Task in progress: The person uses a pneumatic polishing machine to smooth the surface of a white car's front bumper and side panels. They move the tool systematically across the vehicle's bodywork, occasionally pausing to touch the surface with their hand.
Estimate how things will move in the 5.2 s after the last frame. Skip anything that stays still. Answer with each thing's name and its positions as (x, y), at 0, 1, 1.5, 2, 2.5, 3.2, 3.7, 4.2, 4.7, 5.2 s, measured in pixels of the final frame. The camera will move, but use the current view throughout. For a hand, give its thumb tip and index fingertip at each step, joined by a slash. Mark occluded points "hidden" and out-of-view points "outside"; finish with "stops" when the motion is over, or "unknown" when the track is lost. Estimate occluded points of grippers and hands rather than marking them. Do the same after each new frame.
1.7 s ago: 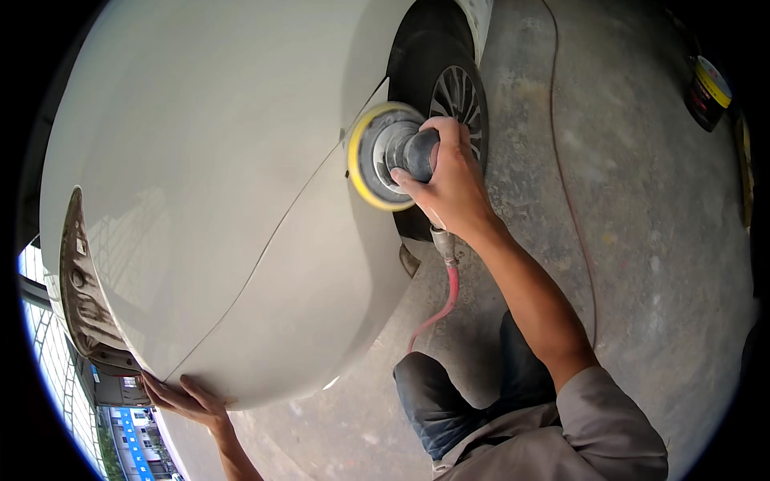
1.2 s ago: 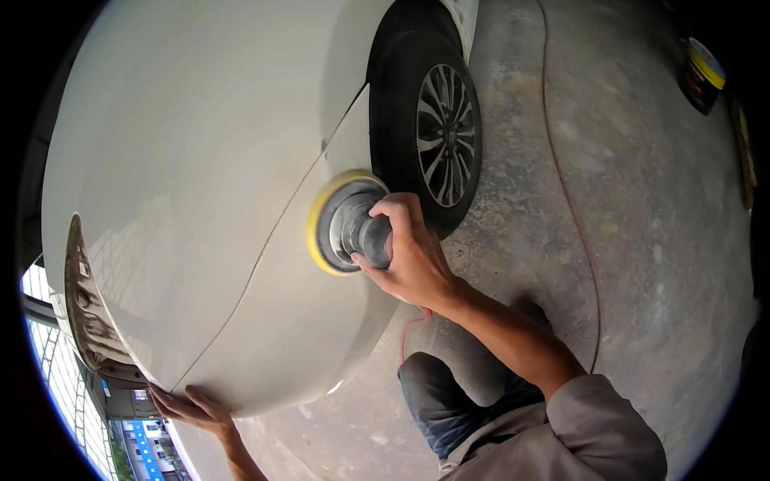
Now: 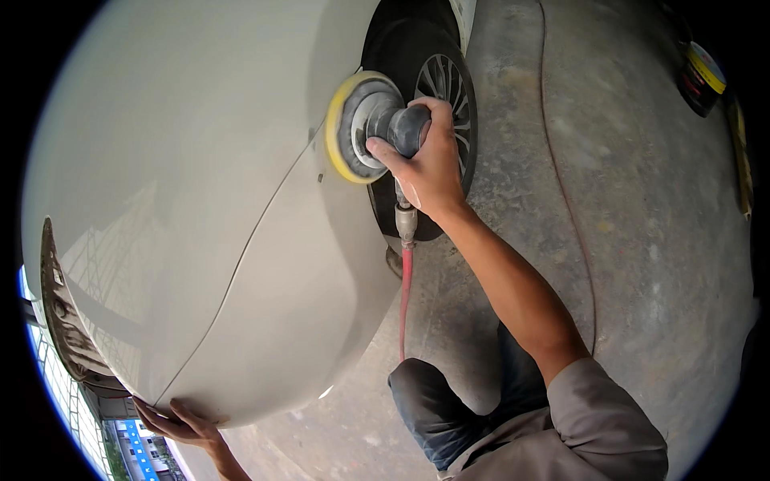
pneumatic polisher with yellow pad: (378, 127) (372, 195) (358, 198) (357, 204) (362, 205) (357, 209) (359, 205) (368, 184) (358, 206) (352, 186)
right hand: (371, 145)/(413, 106) (376, 223)/(402, 169) (366, 231)/(386, 179) (365, 233)/(387, 175) (371, 230)/(392, 176) (367, 238)/(385, 182) (367, 231)/(384, 177) (375, 213)/(399, 160) (368, 231)/(383, 179) (364, 216)/(383, 156)

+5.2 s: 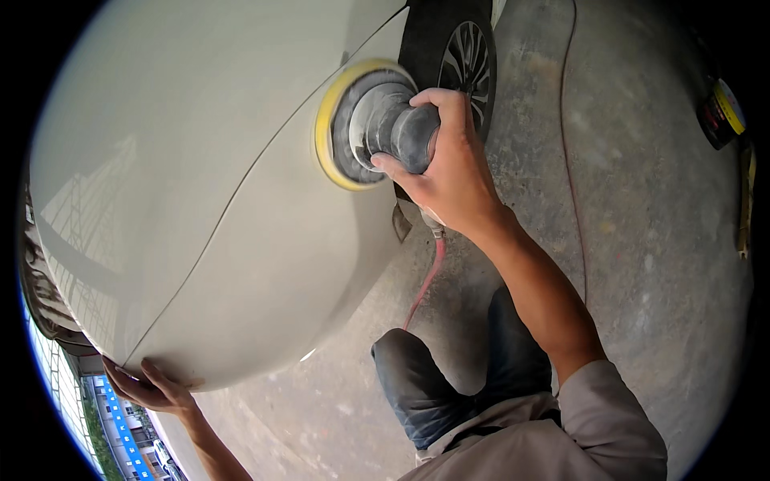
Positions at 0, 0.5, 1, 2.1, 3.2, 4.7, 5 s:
pneumatic polisher with yellow pad: (378, 127) (410, 124) (386, 123) (371, 131) (389, 121) (405, 135) (400, 126)
right hand: (384, 163)/(419, 101) (406, 150)/(444, 98) (392, 159)/(428, 101) (380, 170)/(412, 107) (389, 152)/(428, 98) (406, 165)/(438, 119) (407, 151)/(441, 101)

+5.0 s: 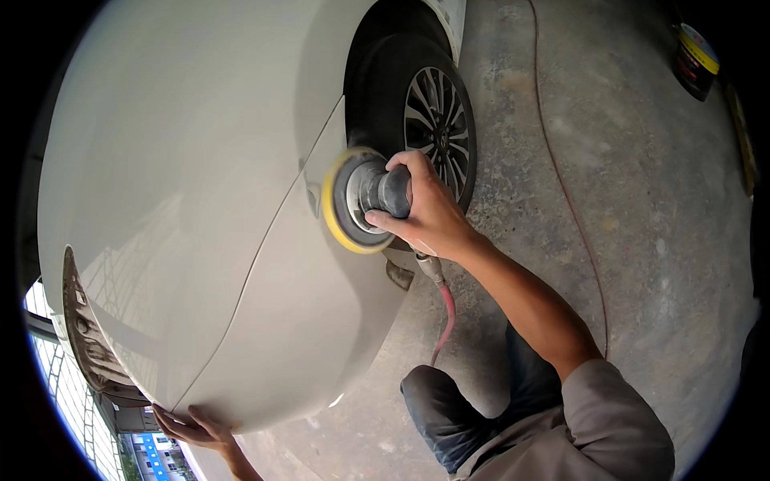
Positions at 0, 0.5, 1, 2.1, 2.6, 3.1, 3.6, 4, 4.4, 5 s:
pneumatic polisher with yellow pad: (367, 198) (364, 185) (360, 182) (363, 172) (393, 224) (370, 170) (382, 294) (476, 301) (496, 302) (472, 331)
left hand: (186, 410)/(153, 405) (184, 412)/(153, 407) (183, 412)/(152, 407) (186, 410)/(153, 406) (188, 411)/(153, 407) (189, 412)/(156, 409) (241, 409)/(226, 404) (386, 219)/(367, 173) (369, 174)/(351, 132) (456, 397)/(452, 377)
right hand: (378, 218)/(398, 167) (371, 207)/(392, 155) (367, 214)/(386, 161) (364, 203)/(389, 159) (396, 237)/(409, 191) (369, 195)/(397, 146) (392, 317)/(408, 257) (472, 321)/(502, 286) (493, 321)/(521, 289) (470, 350)/(500, 313)

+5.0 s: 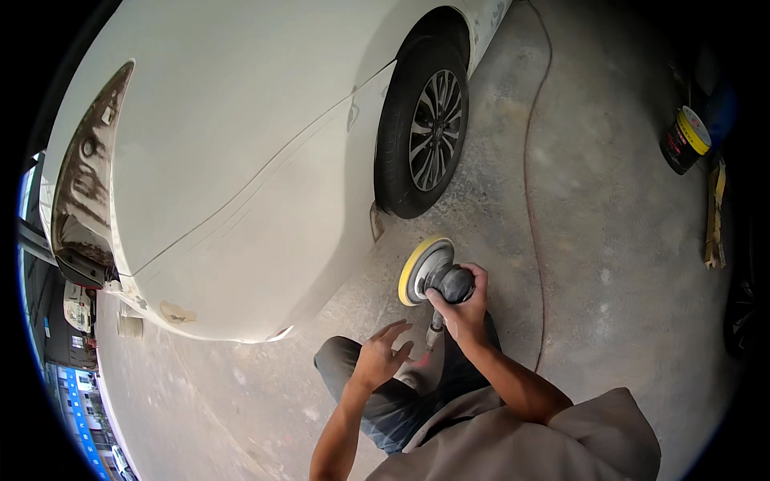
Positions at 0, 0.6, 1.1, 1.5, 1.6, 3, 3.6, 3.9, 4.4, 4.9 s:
pneumatic polisher with yellow pad: (436, 275) (481, 241) (487, 246) (470, 245) (466, 246) (480, 227) (476, 220) (480, 220) (424, 213) (338, 320)
left hand: (407, 342)/(406, 322) (331, 267)/(332, 257) (339, 161)/(348, 145) (268, 222)/(274, 196) (252, 222)/(264, 187) (253, 243)/(266, 207) (248, 220)/(265, 194) (264, 190)/(282, 181) (440, 286)/(412, 251) (391, 323)/(394, 329)
right hand: (431, 291)/(461, 266) (470, 252)/(507, 242) (480, 261)/(509, 243) (467, 261)/(492, 240) (463, 261)/(487, 240) (479, 230)/(498, 214) (476, 226)/(497, 208) (479, 227)/(500, 208) (427, 237)/(443, 192) (289, 304)/(295, 274)

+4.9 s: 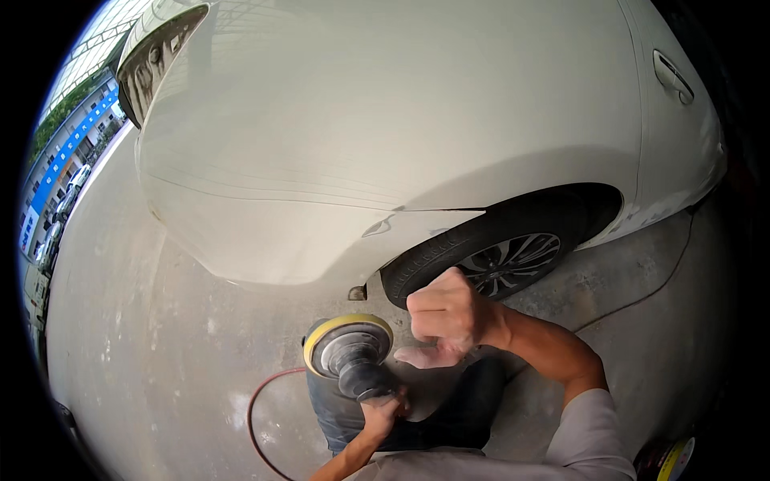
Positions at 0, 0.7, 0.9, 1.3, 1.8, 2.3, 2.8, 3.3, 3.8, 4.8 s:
pneumatic polisher with yellow pad: (354, 357) (348, 378) (345, 376) (373, 363) (432, 293) (434, 263) (427, 258) (429, 245) (435, 250) (419, 258)
left hand: (402, 392)/(400, 398) (398, 411)/(393, 407) (396, 412)/(388, 404) (422, 396)/(417, 392) (451, 359)/(440, 339) (360, 379)/(348, 359) (436, 355)/(432, 336) (443, 355)/(442, 333) (447, 355)/(445, 331) (436, 343)/(435, 327)
right hand: (400, 345)/(432, 327) (402, 281)/(424, 272) (405, 276)/(429, 269) (459, 319)/(476, 317) (431, 313)/(472, 285) (419, 278)/(449, 263) (407, 283)/(443, 264) (412, 276)/(447, 252) (422, 289)/(450, 253) (409, 292)/(434, 259)

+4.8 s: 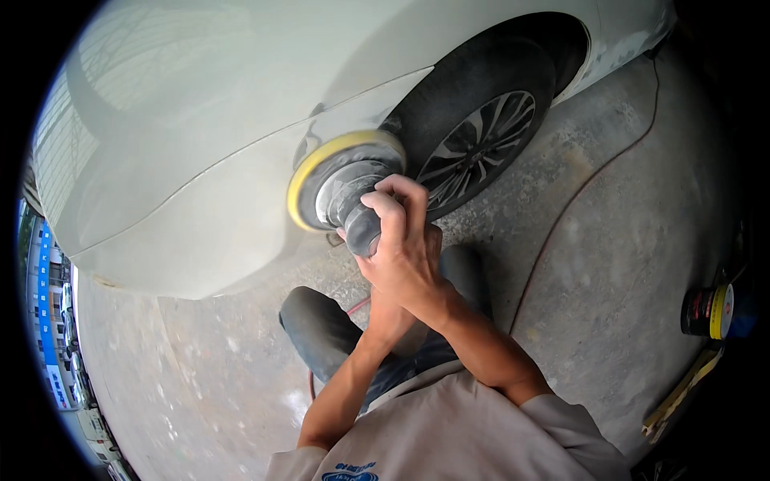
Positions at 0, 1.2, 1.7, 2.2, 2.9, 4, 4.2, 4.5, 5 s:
pneumatic polisher with yellow pad: (350, 192) (364, 161) (417, 151) (367, 161) (364, 154) (363, 180) (367, 155) (374, 261) (451, 263)
left hand: (430, 272)/(421, 252) (427, 270)/(404, 232) (412, 319)/(396, 293) (406, 322)/(396, 303) (402, 319)/(391, 301) (422, 299)/(410, 263) (423, 289)/(410, 261) (430, 340)/(426, 321) (296, 241)/(287, 245)
right hand: (364, 234)/(365, 190) (362, 208)/(396, 163) (404, 188)/(454, 148) (358, 209)/(398, 167) (350, 208)/(388, 166) (359, 221)/(393, 175) (355, 209)/(395, 164) (371, 289)/(400, 248) (444, 283)/(477, 256)

